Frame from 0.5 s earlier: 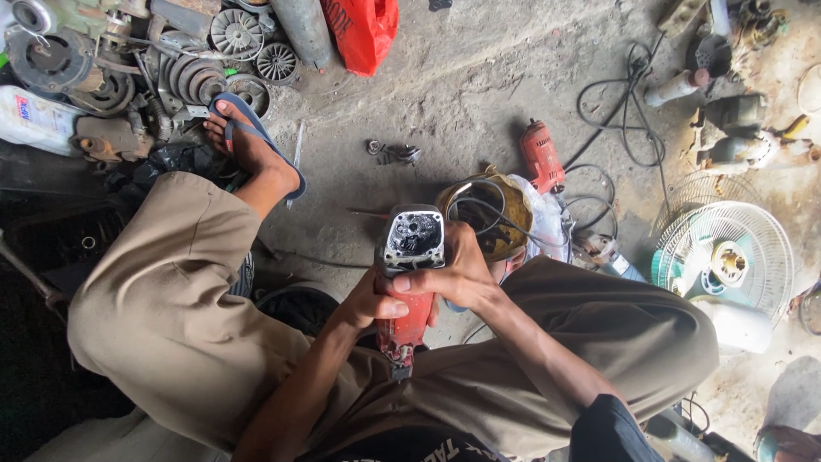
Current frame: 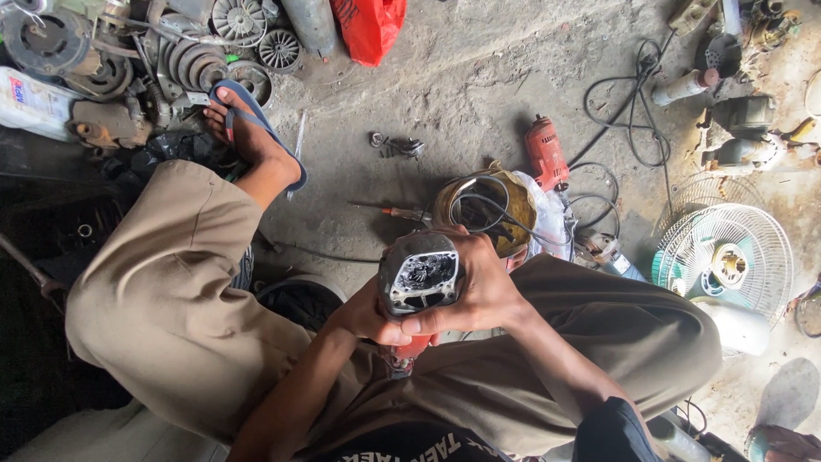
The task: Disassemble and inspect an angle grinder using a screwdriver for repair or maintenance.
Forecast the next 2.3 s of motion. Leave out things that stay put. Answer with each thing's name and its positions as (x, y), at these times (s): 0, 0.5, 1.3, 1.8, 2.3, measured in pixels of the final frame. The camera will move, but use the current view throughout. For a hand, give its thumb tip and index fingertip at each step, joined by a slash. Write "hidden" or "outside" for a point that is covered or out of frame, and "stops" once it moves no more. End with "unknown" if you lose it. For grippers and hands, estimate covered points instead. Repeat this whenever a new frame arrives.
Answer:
red angle grinder with open metal gear housing: (417, 293) (421, 281) (412, 263) (414, 259) (426, 256)
left hand: (409, 327)/(430, 282) (427, 331)/(429, 285) (394, 281)/(382, 228) (420, 271)/(393, 230) (431, 292)/(407, 231)
right hand: (397, 331)/(398, 272) (401, 336)/(403, 255) (381, 311)/(403, 229) (379, 301)/(403, 212) (401, 301)/(415, 237)

